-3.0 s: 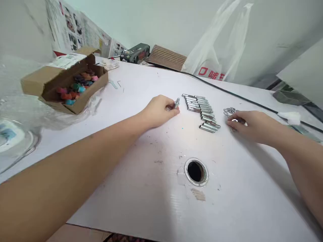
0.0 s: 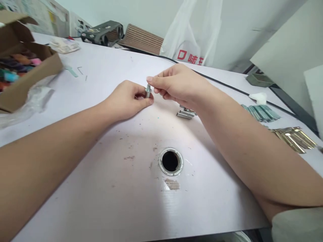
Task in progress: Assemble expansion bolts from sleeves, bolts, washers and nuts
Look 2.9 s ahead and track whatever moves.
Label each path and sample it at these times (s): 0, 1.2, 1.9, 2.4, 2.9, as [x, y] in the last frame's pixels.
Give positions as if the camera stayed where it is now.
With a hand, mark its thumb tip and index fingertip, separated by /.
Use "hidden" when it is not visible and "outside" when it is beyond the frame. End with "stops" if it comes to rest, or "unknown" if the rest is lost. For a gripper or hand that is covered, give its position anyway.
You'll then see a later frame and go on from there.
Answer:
left hand: [156, 103]/[152, 105] [153, 104]/[149, 106] [154, 104]/[145, 107] [155, 104]/[151, 107] [154, 106]/[154, 105]
right hand: [145, 83]/[159, 91] [140, 80]/[142, 89] [139, 93]/[149, 92] [135, 87]/[155, 96] [147, 71]/[168, 102]

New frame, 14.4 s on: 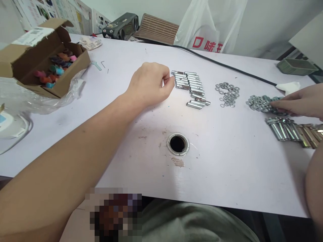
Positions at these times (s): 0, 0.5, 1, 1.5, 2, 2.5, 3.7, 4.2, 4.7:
silver threaded bolt: hidden hidden [216, 83] [160, 80] [157, 82] [158, 81] [165, 79] stops
flat silver washer: hidden hidden hidden hidden hidden hidden hidden [226, 100] [212, 86]
left hand: [172, 81]/[164, 89] [174, 83]/[166, 92] [182, 73]/[167, 87] [167, 81]/[163, 82] [164, 84]/[156, 83] [165, 83]/[155, 81] [168, 84]/[162, 84] stops

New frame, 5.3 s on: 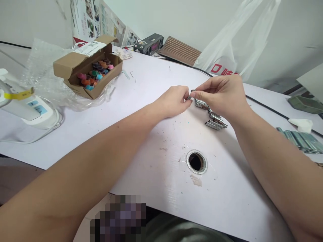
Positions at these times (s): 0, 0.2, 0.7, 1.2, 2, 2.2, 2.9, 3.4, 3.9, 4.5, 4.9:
flat silver washer: [193, 92] [193, 92] [192, 93] [194, 92] [192, 96] [193, 96] [236, 125] hidden hidden hidden hidden
right hand: [186, 96]/[196, 95] [185, 99]/[195, 97] [190, 100]/[193, 101] [192, 100]/[198, 91] [191, 104]/[190, 97] [190, 105]/[192, 98] [233, 127]/[235, 125] [237, 124]/[237, 126] [226, 117]/[233, 120] [212, 130]/[218, 129] [211, 130]/[216, 132]

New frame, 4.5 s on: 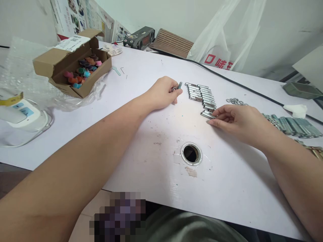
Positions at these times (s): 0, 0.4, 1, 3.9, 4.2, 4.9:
silver expansion sleeve: [207, 116] [207, 118] [195, 85] hidden [177, 89] [175, 90]
right hand: [206, 122]/[212, 120] [205, 122]/[211, 124] [202, 81]/[202, 83] unknown

